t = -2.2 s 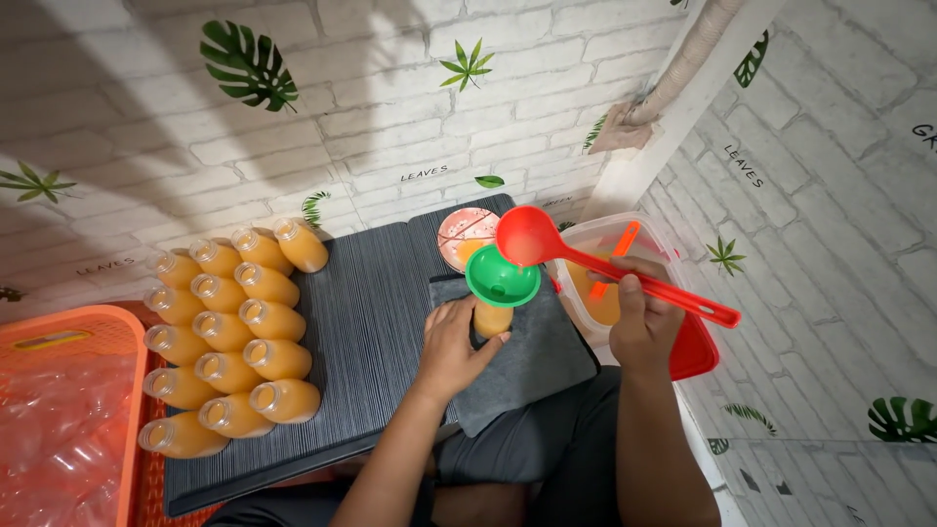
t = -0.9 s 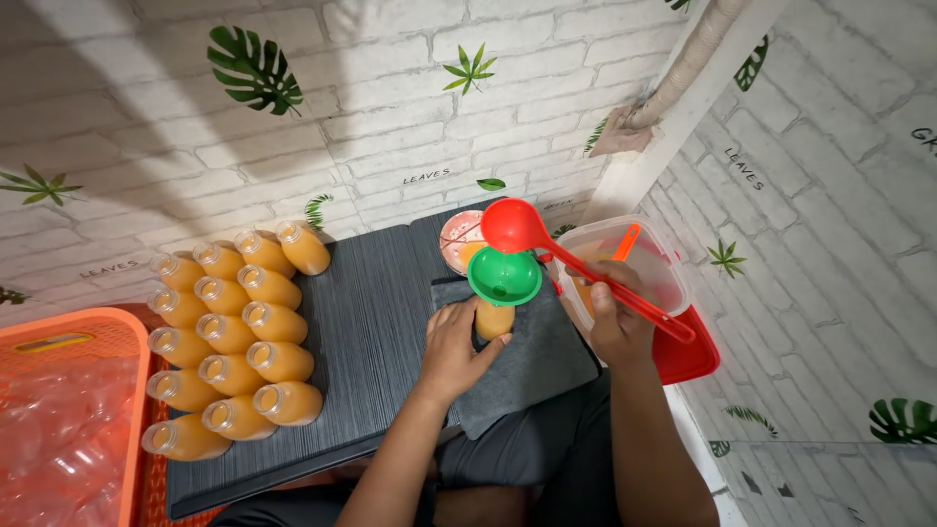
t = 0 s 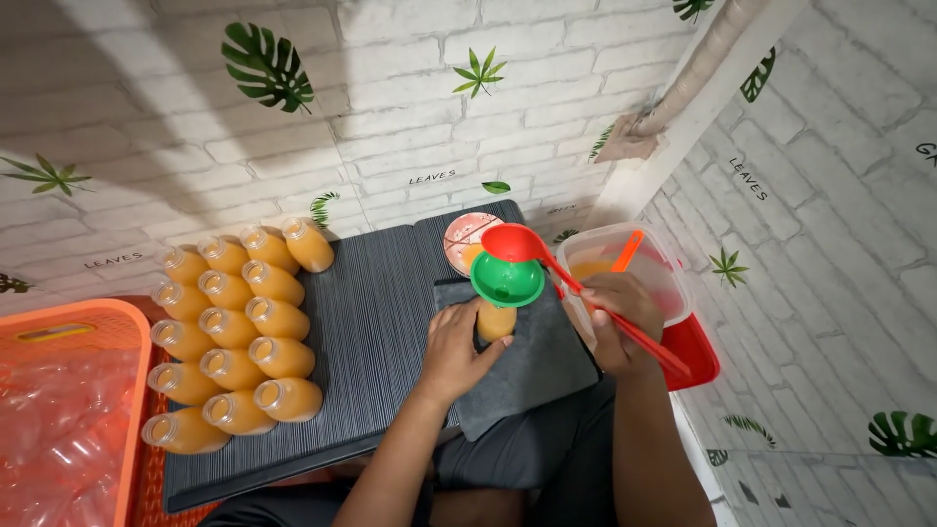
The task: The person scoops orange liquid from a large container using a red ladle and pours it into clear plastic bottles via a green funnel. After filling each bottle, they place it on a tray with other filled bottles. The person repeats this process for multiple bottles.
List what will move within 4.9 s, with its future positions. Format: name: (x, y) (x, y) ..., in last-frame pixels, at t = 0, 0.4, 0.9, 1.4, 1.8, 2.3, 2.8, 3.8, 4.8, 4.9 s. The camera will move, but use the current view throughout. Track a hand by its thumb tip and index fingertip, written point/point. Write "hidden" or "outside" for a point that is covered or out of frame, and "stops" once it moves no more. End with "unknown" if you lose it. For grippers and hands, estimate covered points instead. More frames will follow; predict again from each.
red ladle: (571, 283) (658, 261) (606, 269) (604, 270) (622, 265) (657, 262) (644, 277) (597, 266) (577, 274) (603, 269)
right hand: (595, 308)/(585, 297) (675, 254)/(669, 260) (608, 271)/(611, 279) (597, 272)/(600, 280) (635, 258)/(631, 261) (682, 258)/(667, 259) (676, 279)/(655, 275) (621, 281)/(609, 271) (601, 298)/(591, 283) (626, 291)/(622, 279)

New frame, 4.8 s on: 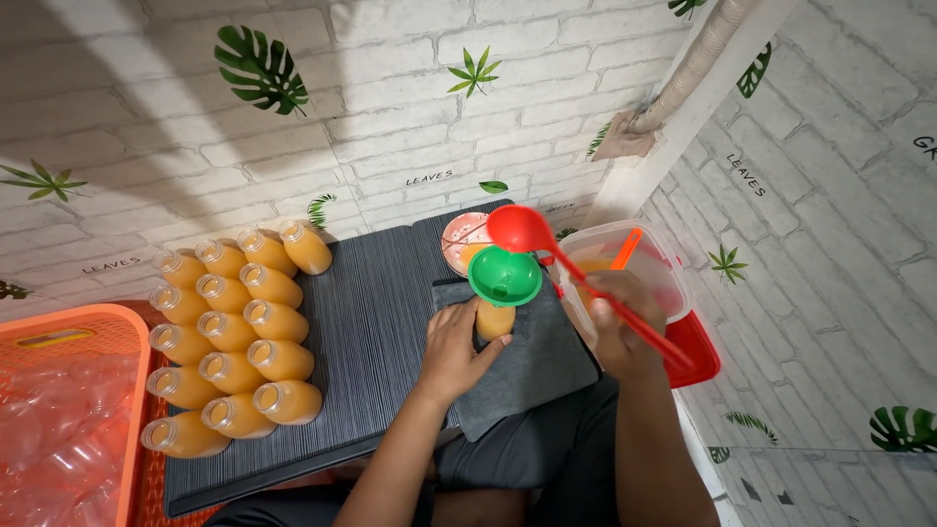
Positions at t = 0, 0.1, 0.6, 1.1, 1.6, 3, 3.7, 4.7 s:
red ladle: (574, 272) (600, 267) (610, 267) (605, 271) (633, 260) (605, 269) (596, 267) (657, 255)
right hand: (598, 297)/(588, 281) (624, 288)/(619, 276) (616, 268)/(618, 276) (610, 274)/(610, 277) (654, 252)/(643, 254) (631, 277)/(619, 269) (621, 280)/(609, 267) (677, 253)/(667, 254)

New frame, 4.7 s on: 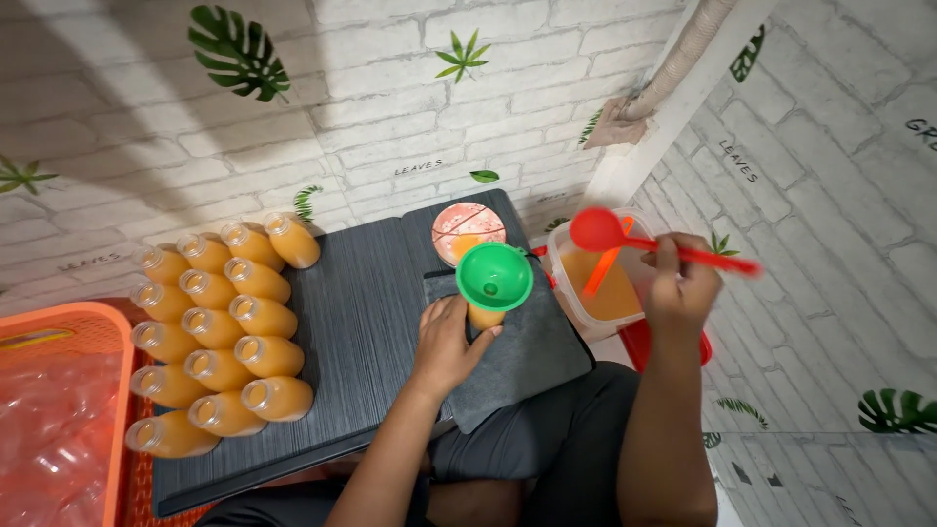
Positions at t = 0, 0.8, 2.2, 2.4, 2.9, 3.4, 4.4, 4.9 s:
red ladle: (649, 244) (594, 264) (651, 249) (641, 255) (612, 262) (600, 257) (560, 265) (630, 250)
right hand: (669, 242)/(659, 243) (593, 269)/(592, 265) (678, 243)/(661, 244) (670, 252)/(653, 250) (641, 265)/(625, 259) (624, 266)/(613, 255) (582, 285)/(576, 271) (643, 248)/(637, 260)

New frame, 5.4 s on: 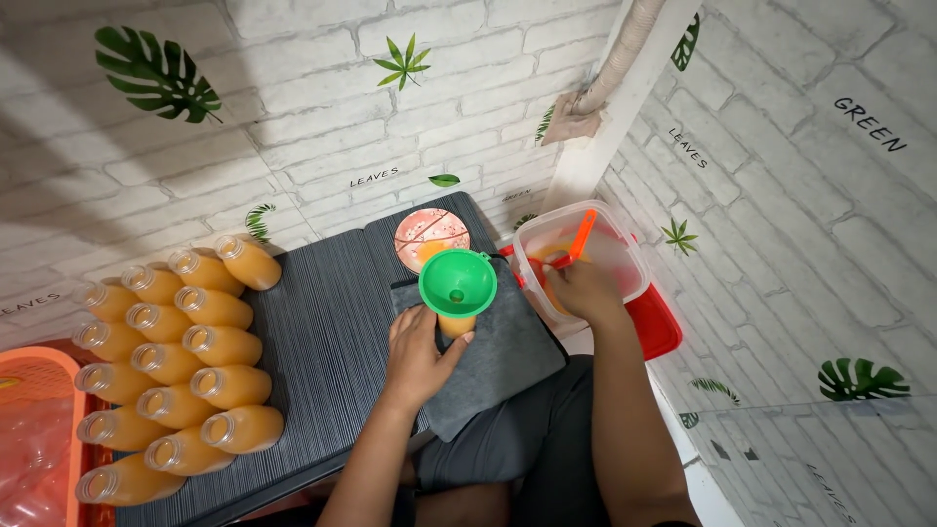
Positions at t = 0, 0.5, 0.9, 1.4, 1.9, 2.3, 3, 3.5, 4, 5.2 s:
red ladle: (556, 262) (561, 252) (580, 245) (604, 236) (576, 255) (552, 259) (540, 254) (528, 258) (562, 255) (565, 253)
right hand: (548, 275)/(553, 277) (568, 246)/(566, 248) (599, 236)/(587, 239) (633, 228)/(613, 228) (613, 256)/(594, 252) (584, 266)/(569, 255) (571, 267)/(559, 254) (557, 274)/(543, 260) (589, 272)/(582, 262) (570, 257)/(569, 251)

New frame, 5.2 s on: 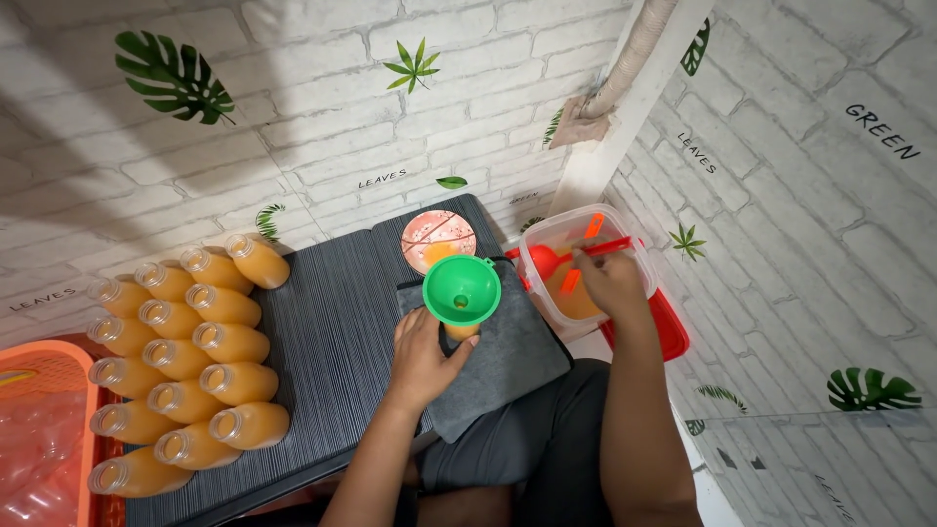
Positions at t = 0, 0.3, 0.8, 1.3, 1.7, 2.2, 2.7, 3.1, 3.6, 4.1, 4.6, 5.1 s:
red ladle: (571, 256) (592, 246) (610, 240) (576, 258) (554, 260) (547, 262) (586, 250) (563, 260) (562, 260) (595, 246) (620, 241) (606, 253)
right hand: (576, 260)/(575, 254) (608, 241)/(602, 237) (636, 232)/(626, 232) (603, 264)/(597, 256) (573, 275)/(572, 261) (567, 277)/(564, 264) (609, 267)/(612, 257) (568, 260)/(575, 274) (559, 266)/(565, 274) (617, 235)/(605, 242) (648, 232)/(634, 232) (639, 251)/(622, 248)

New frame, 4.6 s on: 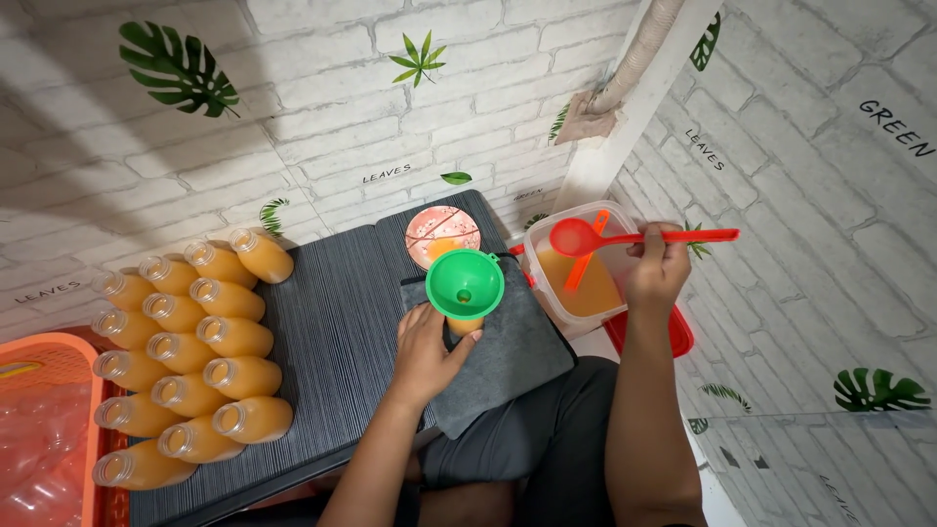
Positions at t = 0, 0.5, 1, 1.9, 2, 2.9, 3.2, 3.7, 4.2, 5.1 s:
red ladle: (627, 239) (610, 251) (545, 271) (535, 267) (536, 267) (622, 241) (603, 247) (507, 233) (462, 233) (462, 233)
green funnel: (464, 284) (464, 284) (464, 284) (464, 284) (464, 284) (464, 284) (464, 284) (464, 284) (464, 284) (459, 240)
clear plastic bottle of orange liquid: (464, 325) (464, 324) (464, 321) (466, 321) (466, 322) (465, 325) (465, 324) (464, 324) (460, 322) (444, 306)
left hand: (471, 338)/(455, 301) (472, 339)/(456, 305) (474, 338)/(457, 302) (476, 338)/(457, 301) (475, 338)/(457, 300) (473, 339)/(456, 304) (472, 337)/(453, 299) (474, 339)/(456, 304) (475, 341)/(442, 292) (455, 330)/(429, 292)
right hand: (655, 230)/(641, 230) (647, 249)/(630, 245) (587, 269)/(576, 261) (573, 274)/(565, 257) (575, 273)/(566, 259) (648, 236)/(640, 233) (607, 248)/(606, 244) (534, 233)/(523, 225) (513, 231)/(514, 218) (510, 237)/(498, 252)

